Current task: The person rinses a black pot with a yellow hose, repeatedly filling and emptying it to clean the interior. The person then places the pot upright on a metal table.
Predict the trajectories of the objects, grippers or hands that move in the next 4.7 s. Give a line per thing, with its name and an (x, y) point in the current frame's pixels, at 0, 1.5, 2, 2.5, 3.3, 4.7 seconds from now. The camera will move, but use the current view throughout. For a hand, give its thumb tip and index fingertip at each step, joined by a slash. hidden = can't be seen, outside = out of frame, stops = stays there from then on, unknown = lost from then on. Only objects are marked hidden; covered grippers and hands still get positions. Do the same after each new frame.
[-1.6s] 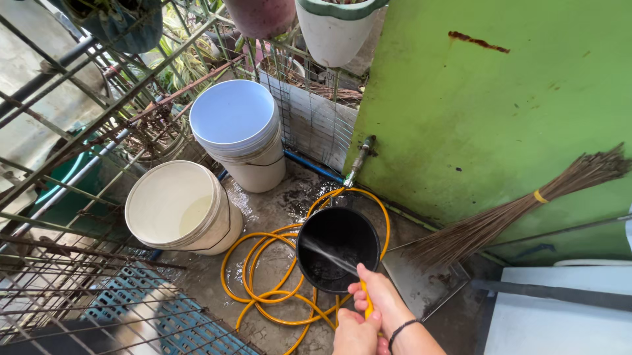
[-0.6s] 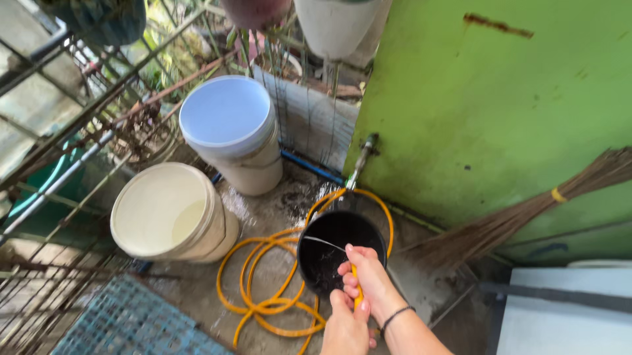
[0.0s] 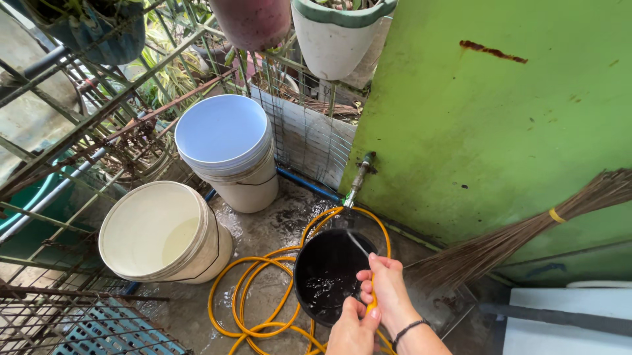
yellow hose: (291, 306) hidden hidden hidden (293, 266) (356, 311)
right hand: (373, 256)/(376, 262) (348, 253)/(345, 254) (343, 246)/(340, 248) (335, 255)/(334, 259) (358, 297)/(356, 290) (351, 286)/(353, 281)

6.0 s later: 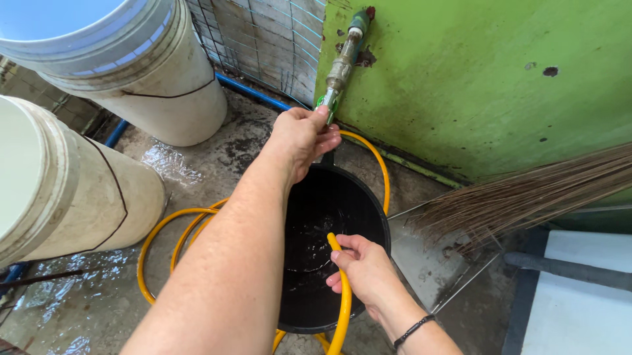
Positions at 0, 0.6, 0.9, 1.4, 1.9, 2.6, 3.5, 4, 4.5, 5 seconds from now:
black plastic pot: (321, 247) (321, 247) (321, 247) (308, 248) (239, 233) hidden hidden hidden hidden hidden
yellow hose: (344, 291) (342, 292) (349, 292) (590, 263) hidden hidden hidden hidden hidden hidden
left hand: (324, 106)/(325, 117) (335, 117)/(317, 120) (337, 128)/(310, 114) (313, 320)/(310, 312) (272, 300)/(277, 281) unknown
right hand: (334, 254)/(337, 240) (331, 262)/(334, 247) (336, 264)/(337, 248) (444, 223)/(440, 209) (441, 231)/(435, 219) (469, 337)/(462, 329) unknown

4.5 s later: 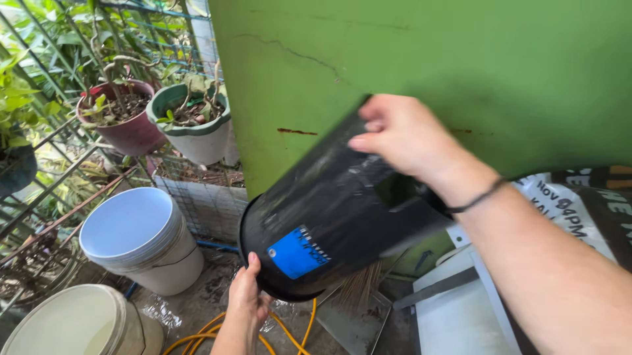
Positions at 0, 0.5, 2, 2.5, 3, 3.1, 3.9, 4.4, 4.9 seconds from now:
black plastic pot: (336, 207) (279, 191) (312, 223) (259, 216) hidden hidden hidden hidden hidden
left hand: (252, 255)/(262, 257) (232, 272)/(252, 276) (268, 231)/(253, 238) (29, 324)/(76, 291) unknown
right hand: (357, 147)/(365, 120) (299, 189)/(288, 168) (413, 251)/(401, 248) (414, 56)/outside unknown

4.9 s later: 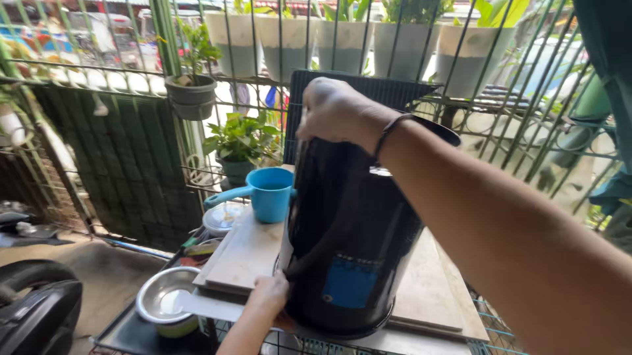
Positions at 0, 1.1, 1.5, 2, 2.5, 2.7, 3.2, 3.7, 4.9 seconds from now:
black plastic pot: (355, 227) (342, 249) (341, 243) (353, 240) (350, 243) (350, 243) (357, 238) stops
left hand: (281, 274)/(285, 290) (314, 288)/(292, 228) (311, 270)/(285, 218) (319, 272)/(294, 224) (320, 272)/(293, 228) (318, 272)/(293, 229) (321, 275)/(284, 235) (325, 277)/(285, 238) (326, 280)/(287, 238)
right hand: (303, 137)/(316, 131) (372, 209)/(380, 175) (353, 192)/(368, 161) (419, 214)/(444, 195) (412, 213)/(436, 196) (413, 216)/(435, 197) (410, 241)/(438, 224) (394, 246)/(419, 229) (390, 249)/(410, 235)

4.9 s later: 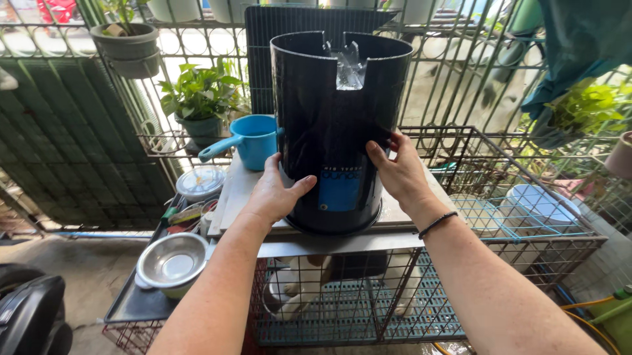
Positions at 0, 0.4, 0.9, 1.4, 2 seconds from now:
black plastic pot: (338, 138) (329, 142) (330, 138) (320, 142) (314, 144)
left hand: (315, 180)/(273, 153) (321, 178)/(280, 150) (319, 161)/(300, 124) (341, 156)/(357, 110) (333, 141)/(356, 107)
right hand: (368, 144)/(383, 134) (366, 146)/(386, 139) (371, 152)/(385, 142) (380, 166)/(389, 152) (420, 276)/(423, 258)

